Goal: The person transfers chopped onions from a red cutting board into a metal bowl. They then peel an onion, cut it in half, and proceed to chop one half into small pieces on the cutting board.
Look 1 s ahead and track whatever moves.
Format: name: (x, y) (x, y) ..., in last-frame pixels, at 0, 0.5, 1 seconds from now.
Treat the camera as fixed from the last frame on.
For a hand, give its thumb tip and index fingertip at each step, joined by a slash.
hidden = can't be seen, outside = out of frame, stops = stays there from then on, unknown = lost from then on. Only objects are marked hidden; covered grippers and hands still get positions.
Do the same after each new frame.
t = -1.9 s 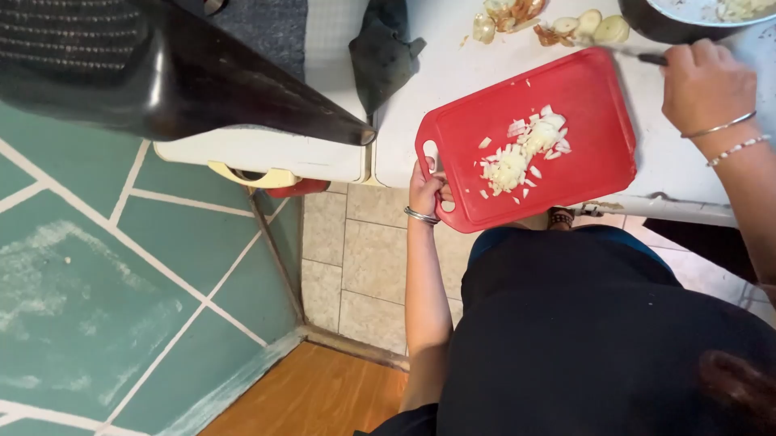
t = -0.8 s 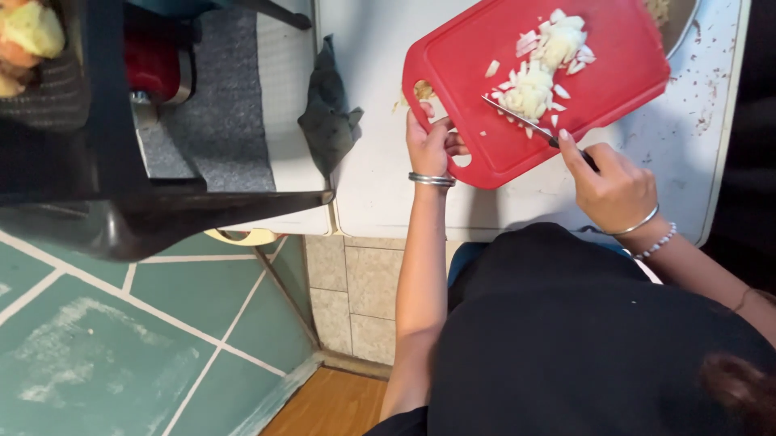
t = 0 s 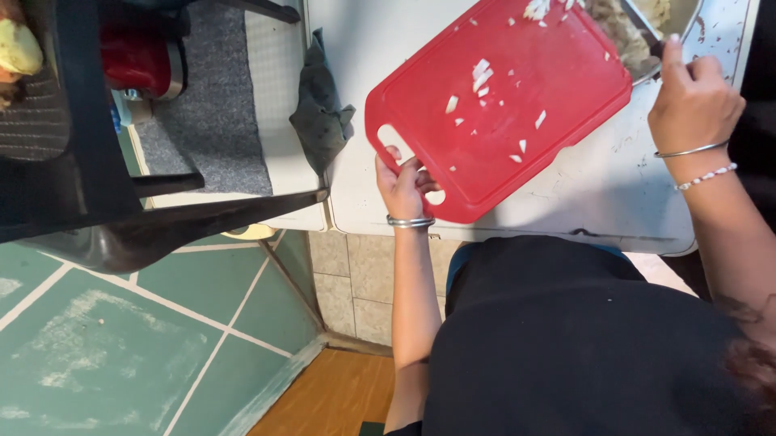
red cutting board: (500, 103) (493, 92) (480, 80)
black-handled knife: (650, 36) (596, 37) (526, 175)
pile of chopped onion: (630, 22) outside outside
left hand: (416, 159)/(401, 160) (412, 160)/(400, 148) (395, 135)/(379, 134)
right hand: (679, 78)/(671, 38) (621, 77)/(608, 34) (559, 181)/(539, 177)

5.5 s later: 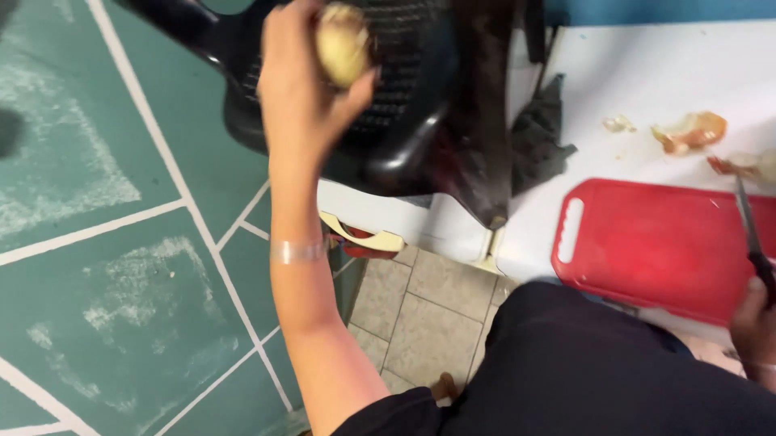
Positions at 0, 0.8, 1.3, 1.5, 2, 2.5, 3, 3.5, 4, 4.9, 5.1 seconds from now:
black-handled knife: (754, 248) (728, 278) (729, 274) (715, 262) (701, 259) (694, 253) (689, 261) (755, 246) (749, 243) outside outside
yellow onion: (343, 44) (669, 241) (659, 243) (657, 244) (660, 247) (657, 245) (657, 237) (660, 235) (631, 226) (643, 243) (660, 237)
round onion end slice: hidden hidden hidden hidden hidden hidden (758, 202) outside outside stops
left hand: (379, 66)/(323, 10) (688, 257)/(656, 218) (678, 258)/(645, 220) (676, 256)/(643, 222) (679, 259)/(643, 224) (671, 260)/(643, 223) (683, 250)/(644, 218) (668, 254)/(658, 214) (648, 243)/(619, 202) (658, 264)/(631, 217) (666, 260)/(656, 210)
right hand: (759, 279)/(763, 260) (746, 309)/(732, 275) (747, 307)/(732, 269) (736, 296)/(719, 255) (724, 294)/(706, 253) (717, 284)/(699, 246) (710, 300)/(698, 263) (759, 284)/(765, 241) (774, 278)/(757, 240) outside outside

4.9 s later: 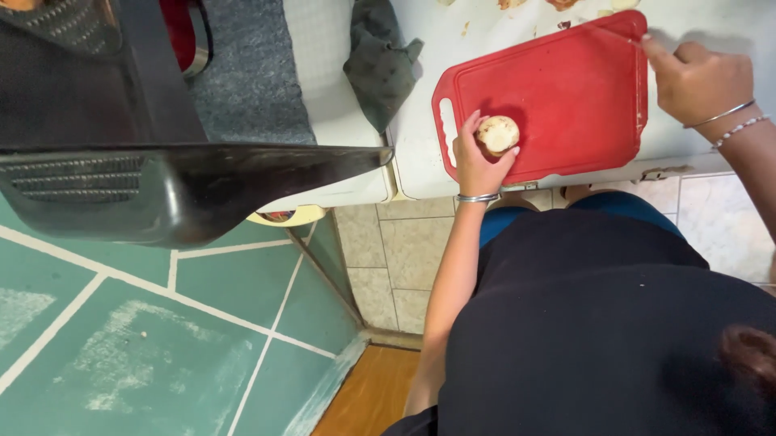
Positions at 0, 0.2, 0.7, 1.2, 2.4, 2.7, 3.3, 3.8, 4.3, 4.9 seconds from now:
black-handled knife: (638, 44) (625, 52) (589, 116) (557, 146) (545, 156) (549, 153) (535, 137) (560, 109) (602, 104) (605, 109)
yellow onion: (497, 136) (512, 120) (521, 123) (497, 150) (512, 147) (512, 145) (509, 140) (495, 144) (505, 132) (528, 126)
onion end piece with brown skin: hidden hidden hidden hidden hidden hidden hidden (535, 98) (563, 46) (563, 46)
left hand: (516, 151)/(478, 114) (527, 138)/(498, 94) (549, 133)/(503, 97) (526, 152)/(471, 132) (534, 153)/(492, 141) (534, 148)/(494, 140) (532, 147)/(491, 134) (519, 149)/(470, 123) (537, 149)/(486, 110) (560, 147)/(512, 108)
right hand: (675, 60)/(643, 38) (645, 69)/(629, 46) (607, 138)/(594, 108) (581, 158)/(565, 137) (576, 185)/(551, 153) (585, 177)/(553, 151) (561, 159)/(535, 136) (586, 132)/(559, 106) (625, 130)/(608, 102) (589, 142)/(588, 111)

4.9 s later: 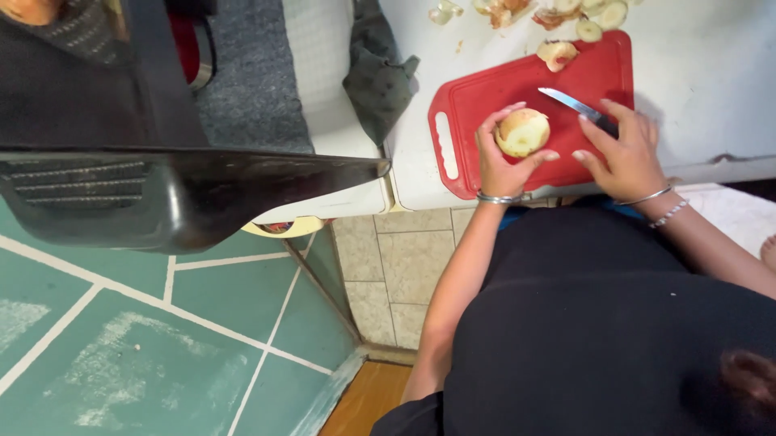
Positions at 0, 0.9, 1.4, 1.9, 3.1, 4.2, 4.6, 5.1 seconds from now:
black-handled knife: (597, 117) (536, 74) stops
yellow onion: (523, 132) (508, 36) (508, 29) (508, 42) (494, 22) (479, 38) (495, 42) (492, 87)
left hand: (554, 152)/(507, 115) (484, 43)/(488, 21) (481, 27)/(485, 11) (482, 40)/(485, 23) (473, 27)/(470, 7) (449, 26)/(447, 21) (436, 22)/(434, 26) (501, 106)/(483, 65)
right hand: (582, 148)/(580, 119) (500, 65)/(517, 18) (507, 51)/(523, 11) (509, 57)/(522, 27) (493, 48)/(507, 1) (482, 66)/(494, 22) (496, 54)/(509, 23) (519, 90)/(527, 66)

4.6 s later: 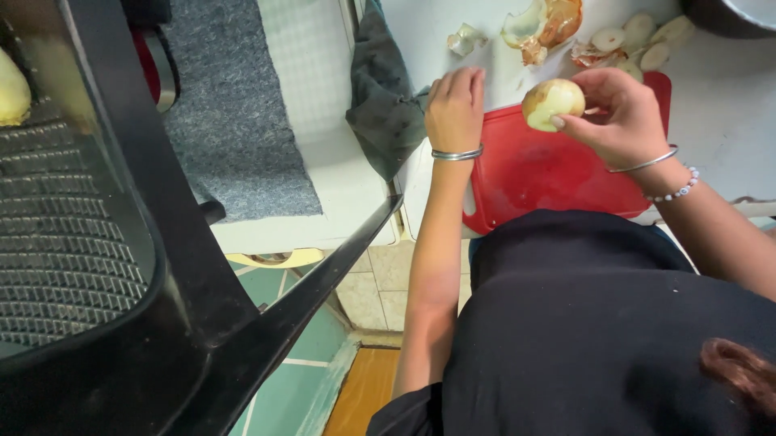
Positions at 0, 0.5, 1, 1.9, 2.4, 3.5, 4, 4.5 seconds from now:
black-handled knife: (595, 139) (595, 139) (639, 162) (583, 186) (568, 175) (619, 161) (628, 175) (628, 175)
yellow onion: (553, 105) (534, 137) (547, 159) (544, 151) (542, 151) (549, 185) (628, 155) (661, 147)
left hand: (479, 72)/(475, 75) (540, 156)/(526, 116) (563, 176)/(529, 148) (551, 171)/(527, 154) (551, 172)/(527, 155) (567, 197)/(520, 178) (616, 177)/(608, 156) (620, 157)/(631, 152)
right hand: (555, 120)/(571, 85) (567, 146)/(574, 116) (640, 171)/(662, 166) (592, 195)/(598, 185) (590, 181)/(588, 181) (617, 172)/(626, 143) (619, 160)/(633, 126) (635, 149)/(663, 125)

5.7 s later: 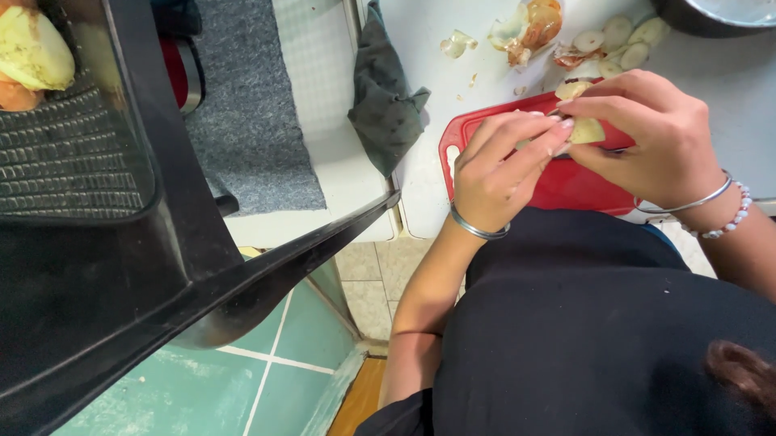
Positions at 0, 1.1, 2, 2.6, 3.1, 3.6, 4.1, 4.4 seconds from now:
yellow onion: (580, 131) (562, 151) (552, 138) (536, 109) (545, 116) (554, 132) (561, 178) (560, 175)
outer onion layer: hidden hidden hidden hidden hidden (501, 66) (479, 49) (479, 49)
left hand: (561, 136)/(567, 127) (551, 139)/(545, 134) (530, 133)/(542, 111) (511, 106)/(527, 87) (518, 125)/(541, 84) (491, 78)/(497, 60) (517, 145)/(501, 116) (540, 141)/(535, 99)
right hand: (567, 126)/(565, 109) (560, 161)/(555, 127) (545, 155)/(552, 143) (546, 118)/(535, 110) (545, 132)/(541, 94) (559, 158)/(551, 107) (564, 196)/(556, 161) (562, 184)/(563, 146)

